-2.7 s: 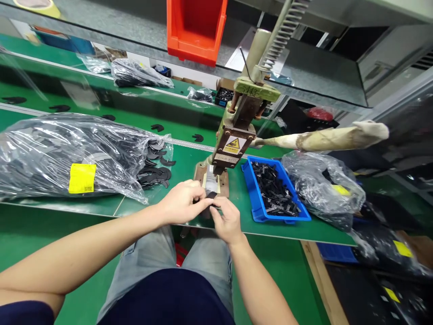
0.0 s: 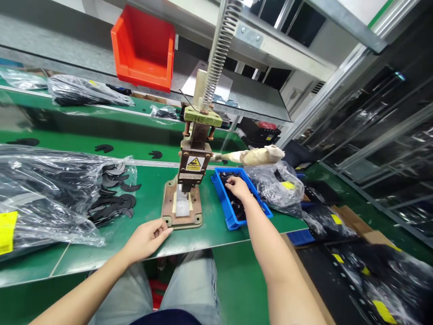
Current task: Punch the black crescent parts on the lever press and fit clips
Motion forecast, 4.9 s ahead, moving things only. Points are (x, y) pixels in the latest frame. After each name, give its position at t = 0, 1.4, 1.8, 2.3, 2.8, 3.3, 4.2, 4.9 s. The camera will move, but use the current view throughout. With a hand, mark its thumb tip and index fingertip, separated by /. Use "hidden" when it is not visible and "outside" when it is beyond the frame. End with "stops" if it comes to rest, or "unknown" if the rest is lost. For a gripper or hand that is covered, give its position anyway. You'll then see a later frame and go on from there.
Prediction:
tape-wrapped press lever: (252, 157) (252, 157) (248, 169) (224, 194) stops
small black clip: (227, 183) (174, 199) (181, 194) hidden hidden hidden hidden hidden
black crescent part: hidden hidden hidden hidden hidden (136, 180) (174, 195) (177, 194)
left hand: (171, 229)/(164, 236) (168, 202)/(170, 201) (174, 198)/(180, 196) (168, 191)/(173, 190) (127, 188)/(130, 184) (133, 186)/(131, 182) (182, 191)/(172, 193) (184, 193)/(179, 192)
right hand: (224, 184)/(227, 181) (232, 193)/(245, 171) (243, 173)/(242, 174) (217, 216)/(220, 224) stops

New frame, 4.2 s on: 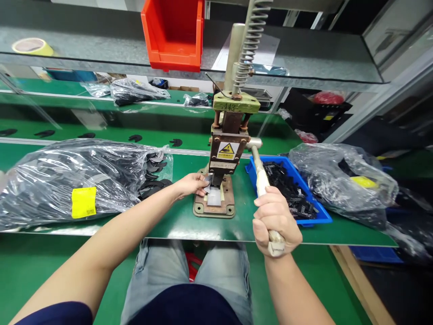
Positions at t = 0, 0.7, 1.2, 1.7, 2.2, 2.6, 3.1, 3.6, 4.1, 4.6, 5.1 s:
tape-wrapped press lever: (264, 188) (263, 189) (261, 186) (261, 187) (261, 187) (262, 187) (261, 185) (260, 186) (260, 186) (259, 185) (313, 134)
black crescent part: hidden hidden hidden (167, 182) (178, 179) (179, 180) (189, 182) (200, 183) (205, 184) (204, 186) (201, 187)
left hand: (214, 183)/(204, 183) (216, 184)/(211, 183) (213, 184)/(210, 187) (161, 184)/(169, 176) (172, 180)/(175, 178) (177, 183)/(182, 180) (188, 185)/(190, 182) (206, 181)/(199, 183) (212, 183)/(209, 181) (211, 183)/(208, 183) (207, 181)/(201, 184)

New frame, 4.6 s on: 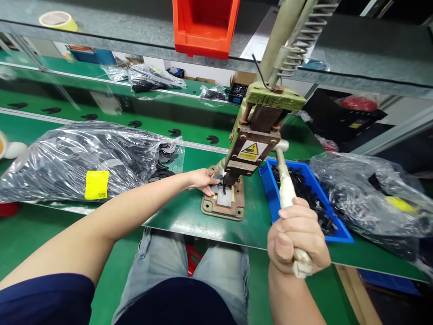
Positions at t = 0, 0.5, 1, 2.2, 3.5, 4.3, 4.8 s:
tape-wrapped press lever: (288, 197) (388, 149) (413, 153) stops
black crescent part: (224, 187) (222, 185) (227, 217) (225, 215) hidden hidden hidden
black crescent part: (215, 185) (213, 186) (215, 212) (220, 223) hidden hidden hidden
small black clip: hidden hidden hidden hidden hidden (311, 198) (235, 223)
left hand: (224, 184)/(220, 183) (221, 181)/(213, 183) (226, 212)/(214, 212) (228, 218)/(219, 212) (207, 213)/(201, 218) (204, 213)/(200, 216) (228, 226)/(238, 221)
right hand: (280, 231)/(282, 243) (352, 174)/(400, 148) (218, 214)/(220, 211) (229, 229)/(227, 223) (297, 171)/(299, 167) (305, 192)/(306, 193) (241, 221)/(237, 217)

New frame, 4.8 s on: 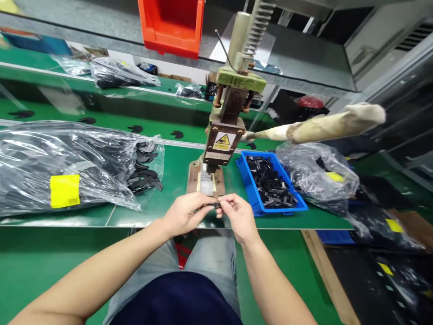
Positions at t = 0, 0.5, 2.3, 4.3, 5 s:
tape-wrapped press lever: (318, 127) (318, 127) hidden (258, 176) (257, 178)
small black clip: (216, 205) (205, 212) hidden hidden hidden
black crescent part: hidden hidden (149, 148) (205, 174) (206, 174)
left hand: (211, 208)/(219, 202) (202, 217)/(207, 210) (142, 160)/(145, 151) (204, 169)/(203, 174) (157, 161)/(154, 158)
right hand: (221, 202)/(218, 200) (213, 213)/(210, 208) unknown

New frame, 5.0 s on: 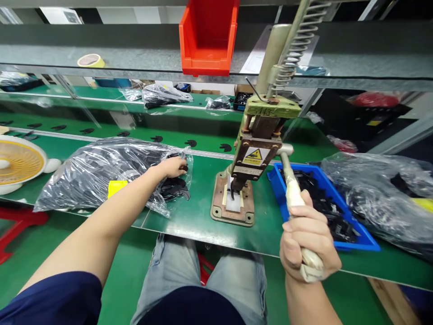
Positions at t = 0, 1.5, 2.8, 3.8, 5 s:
tape-wrapped press lever: (296, 202) (293, 199) (392, 152) stops
black crescent part: (233, 190) (233, 190) (233, 222) (237, 216) hidden
black crescent part: (184, 167) (223, 190) (222, 219) (234, 227) hidden
left hand: (185, 173)/(182, 170) (231, 188)/(219, 187) (233, 216)/(220, 219) (239, 218)/(223, 225) (222, 225)/(214, 230)
right hand: (289, 234)/(289, 242) (286, 234)/(289, 243) (229, 220)/(229, 220) (241, 230)/(236, 226) (292, 162)/(296, 160)

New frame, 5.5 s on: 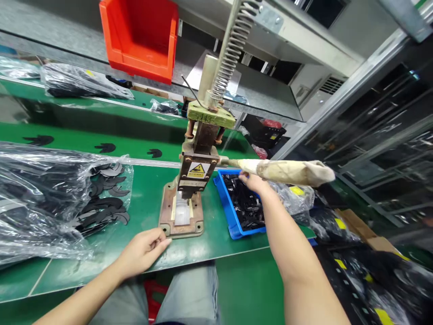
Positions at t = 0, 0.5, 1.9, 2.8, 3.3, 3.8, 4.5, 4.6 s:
tape-wrapped press lever: (281, 171) (281, 171) (281, 171) (278, 169) (231, 207) stops
small black clip: hidden hidden (185, 250) (177, 202) hidden hidden hidden hidden
black crescent part: hidden hidden hidden hidden hidden hidden (140, 182) (149, 187)
left hand: (169, 240)/(160, 249) (169, 245)/(161, 252) (178, 261)/(183, 247) (173, 203)/(173, 202) (177, 202)/(180, 204) (115, 188)/(124, 178) (148, 188)/(135, 186) (157, 192)/(142, 191)

